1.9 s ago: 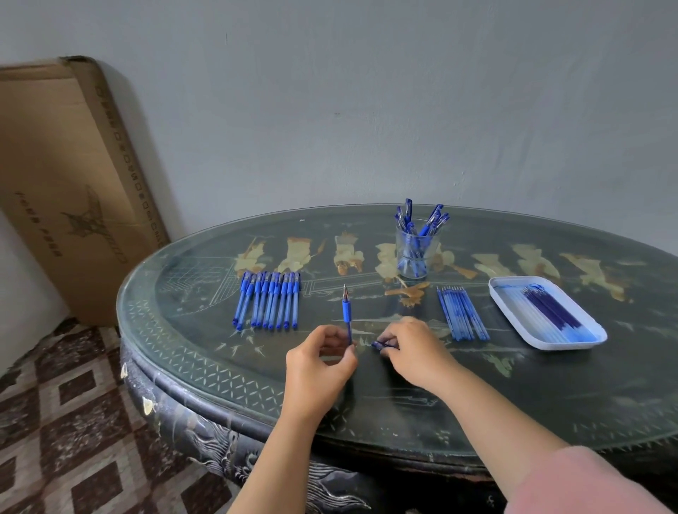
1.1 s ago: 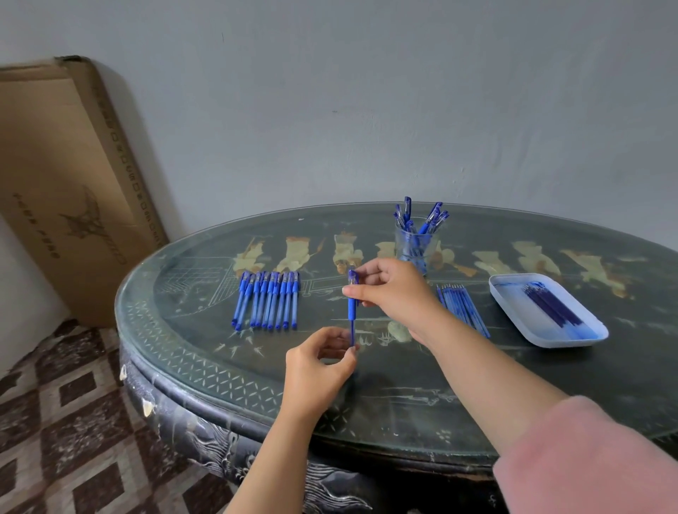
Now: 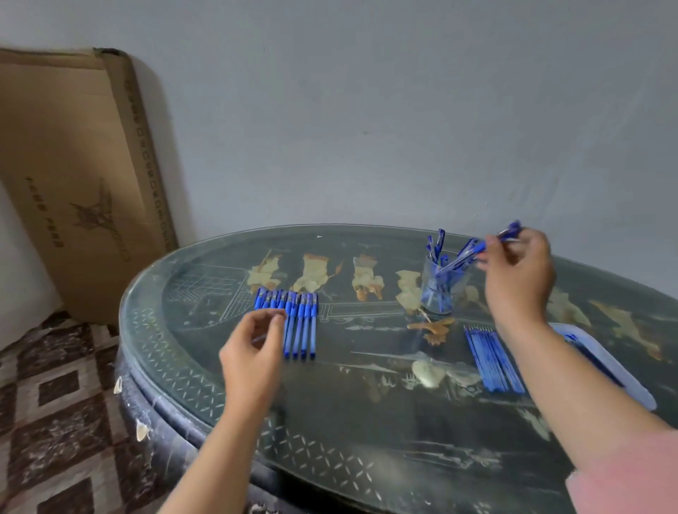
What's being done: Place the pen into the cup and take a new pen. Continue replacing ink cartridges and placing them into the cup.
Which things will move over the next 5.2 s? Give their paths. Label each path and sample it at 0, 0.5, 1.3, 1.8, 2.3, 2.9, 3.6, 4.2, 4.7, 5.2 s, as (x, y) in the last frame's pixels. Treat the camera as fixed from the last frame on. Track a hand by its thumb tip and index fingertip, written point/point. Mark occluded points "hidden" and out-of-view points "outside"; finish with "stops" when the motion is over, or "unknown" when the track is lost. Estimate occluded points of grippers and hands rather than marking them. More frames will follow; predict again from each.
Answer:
blue ballpoint pen: (476, 251) (451, 267) hidden hidden hidden hidden hidden hidden hidden hidden
clear and blue pen cap: (507, 232) (463, 245) hidden hidden hidden hidden hidden hidden hidden hidden
blue ballpoint pen: (314, 325) (314, 325) (316, 322) (371, 345) (448, 415) (455, 417) (460, 408) stops
clear and blue pen cap: (315, 300) (315, 300) (314, 300) (344, 325) (409, 402) (413, 408) (393, 384) (400, 384) stops
left hand: (279, 322)/(285, 317) (233, 317)/(237, 315) (227, 318)/(233, 317) (249, 325)/(245, 308) (422, 412)/(430, 399) (420, 403)/(432, 431) (400, 395)/(395, 380) (443, 402)/(421, 421) (444, 412)/(431, 385) (416, 397)/(418, 411)
right hand: (488, 238)/(500, 239) (454, 252)/(461, 257) (316, 334)/(316, 349) (392, 363)/(387, 365) (451, 420)/(449, 407) (451, 424)/(452, 426) (460, 418)/(458, 413) (449, 419)/(448, 416) stops

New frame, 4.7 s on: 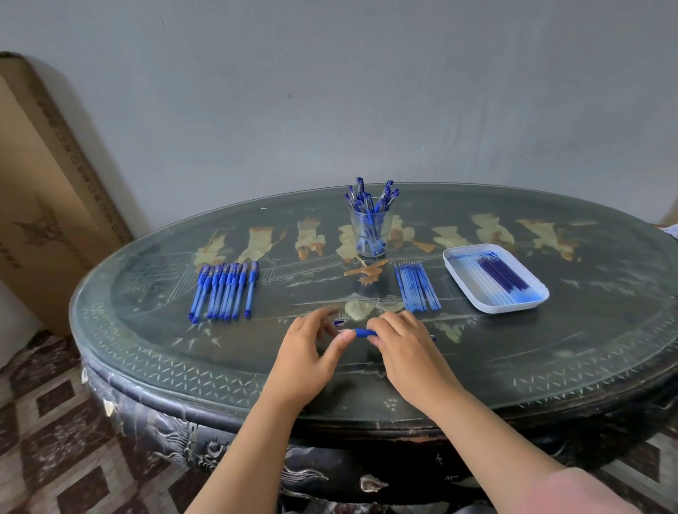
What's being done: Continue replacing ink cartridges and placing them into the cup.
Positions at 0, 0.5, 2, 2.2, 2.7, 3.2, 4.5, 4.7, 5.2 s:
blue ballpoint pen: (376, 334) (376, 334) (345, 319) (346, 321) (290, 283) (291, 286) (297, 302) (301, 303) (302, 303)
small metal pen tip cone: (350, 333) (339, 332) hidden hidden (320, 335) stops
pale empty ink cartridge: hidden hidden (338, 268) (344, 274) (412, 221) (387, 280) (397, 284) (397, 284) hidden
dark blue ink cartridge: hidden hidden hidden hidden hidden hidden (498, 277) (492, 264) (339, 234)
left hand: (352, 334)/(345, 316) (333, 328)/(337, 340) (356, 343)/(344, 332) (351, 345)/(342, 334) (300, 300)/(292, 293) (297, 296)/(289, 293) (304, 316)/(299, 311) (308, 318)/(305, 311) (303, 320)/(304, 312)
right hand: (373, 339)/(371, 336) (372, 339)/(371, 337) (344, 295)/(344, 286) (350, 277)/(346, 283) (445, 197)/(447, 184) (387, 267)/(392, 267) (521, 295)/(520, 297) (518, 282)/(518, 291) (329, 258)/(323, 253)

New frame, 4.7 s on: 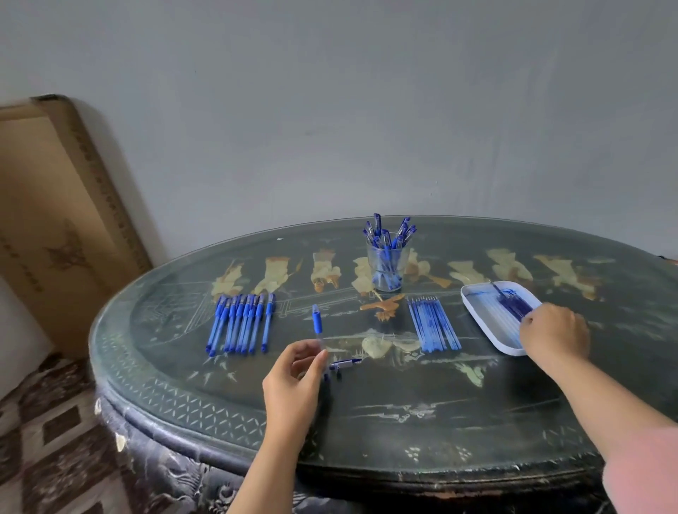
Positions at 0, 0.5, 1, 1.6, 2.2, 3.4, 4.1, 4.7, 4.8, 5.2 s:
blue ballpoint pen: (320, 340) (320, 341) (319, 344) (312, 343) (307, 336) (317, 337) (319, 336) (318, 337) (318, 336) (310, 331)
small metal pen tip cone: (338, 373) (338, 373) (338, 373) (338, 373) (334, 374) (320, 306) (321, 306) (318, 307) (318, 306) (309, 301)
dark blue ink cartridge: (512, 303) (360, 273) (335, 262) (307, 286) (305, 306) hidden hidden hidden hidden hidden
left hand: (327, 356)/(324, 350) (321, 358)/(323, 350) (319, 359)/(322, 350) (314, 356)/(317, 346) (309, 355)/(313, 342) (315, 360)/(320, 346) (316, 360)/(321, 347) (315, 361)/(321, 349) (315, 360)/(322, 349) (307, 357)/(314, 344)
right hand: (540, 323)/(540, 332) (350, 297)/(344, 291) (329, 288)/(323, 284) (311, 312)/(308, 308) (331, 370)/(334, 370) (311, 312)/(329, 308) (319, 306)/(316, 298) (320, 304)/(319, 309) (319, 303)/(321, 307) (342, 369)/(337, 357)

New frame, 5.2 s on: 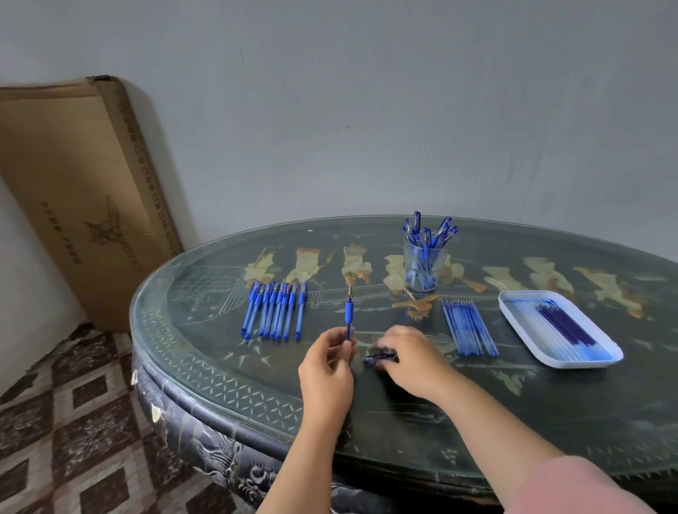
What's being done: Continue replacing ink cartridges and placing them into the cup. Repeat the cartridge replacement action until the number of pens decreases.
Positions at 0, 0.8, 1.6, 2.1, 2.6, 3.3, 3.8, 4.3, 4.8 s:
blue ballpoint pen: (349, 323) (360, 325) (368, 325) (458, 215) (431, 244) hidden hidden hidden hidden
clear and blue pen cap: (380, 358) (371, 293) (382, 300) (481, 196) (435, 223) hidden hidden hidden hidden
blue ballpoint pen: (301, 311) (301, 311) (301, 311) (301, 311) (301, 311) (301, 311) (327, 299) (400, 363) (417, 373)
clear and blue pen cap: (303, 288) (303, 288) (303, 288) (303, 288) (303, 288) (303, 288) (321, 277) (365, 361) (378, 370)
left hand: (344, 348)/(353, 336) (350, 353)/(361, 340) (356, 350)/(364, 337) (236, 305)/(237, 298) (211, 313)/(217, 308) (209, 313)/(215, 309) (207, 314)/(213, 310) (378, 368)/(386, 358) (378, 364)/(384, 377)
right hand: (376, 364)/(370, 351) (357, 305)/(365, 300) (369, 318)/(374, 321) (473, 207)/(476, 209) (441, 229)/(447, 241) (306, 300)/(311, 322) (328, 312)/(327, 321) (426, 370)/(422, 368) (416, 372)/(413, 376)

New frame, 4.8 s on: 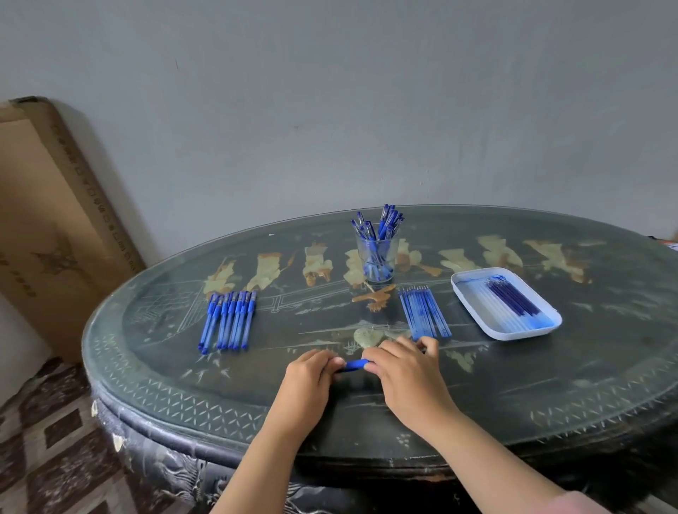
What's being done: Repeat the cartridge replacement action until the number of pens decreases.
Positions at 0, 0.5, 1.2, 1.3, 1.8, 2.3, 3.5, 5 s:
blue ballpoint pen: (371, 365) (372, 364) (374, 369) (374, 368) (395, 353) (389, 354) (379, 359) (386, 351)
clear and blue pen cap: (336, 367) (333, 366) (341, 370) (339, 370) (323, 346) hidden (325, 352) (325, 352)
small metal pen tip cone: hidden hidden hidden hidden (355, 347) (353, 353) (346, 360) (307, 357)
left hand: (334, 361)/(340, 373) (327, 351)/(338, 376) (338, 357)/(338, 380) (338, 357)/(338, 384) (323, 355)/(323, 351) (351, 370)/(354, 350) (342, 356)/(341, 368) (303, 364)/(310, 357)
right hand: (371, 363)/(368, 368) (372, 359)/(367, 362) (361, 371)/(362, 374) (360, 368)/(360, 371) (384, 365)/(376, 352) (377, 369)/(368, 355) (366, 370)/(360, 360) (395, 378)/(361, 345)

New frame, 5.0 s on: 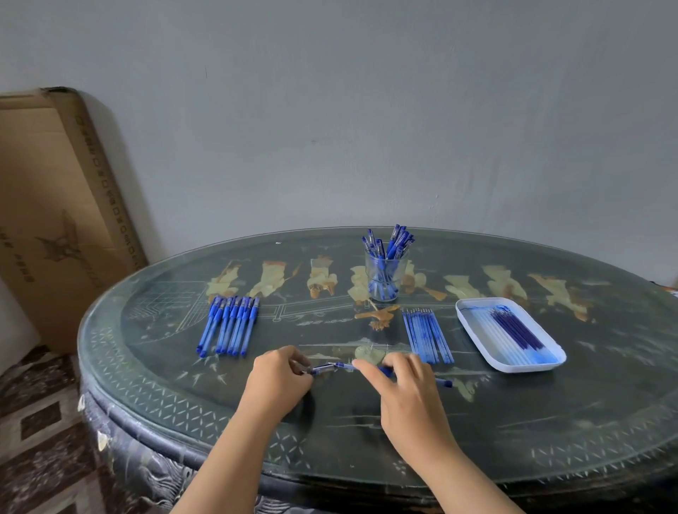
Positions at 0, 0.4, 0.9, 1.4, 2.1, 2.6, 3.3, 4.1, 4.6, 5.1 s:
blue ballpoint pen: (389, 372) (390, 372) (390, 372) (370, 355) (287, 329) (269, 328) (275, 329) (356, 358) (364, 371) (363, 369)
pale empty ink cartridge: (337, 365) (339, 364) (342, 363) (373, 301) (408, 291) (401, 334) (409, 336) hidden hidden hidden
dark blue ink cartridge: hidden hidden hidden hidden hidden hidden (509, 325) (434, 294) (397, 287) (389, 285)
left hand: (303, 377)/(310, 371) (306, 374)/(312, 368) (305, 379)/(312, 370) (382, 392)/(371, 373) (294, 349)/(293, 345) (277, 345)/(276, 343) (284, 349)/(283, 347) (353, 382)/(358, 370) (359, 393)/(368, 384) (359, 393)/(367, 382)
right hand: (395, 401)/(364, 363) (391, 403)/(363, 363) (393, 402)/(363, 362) (375, 325)/(368, 310) (422, 271)/(416, 267) (398, 329)/(409, 327) (529, 344)/(529, 339) (424, 312)/(420, 313) (389, 302)/(390, 304) (384, 303)/(384, 305)

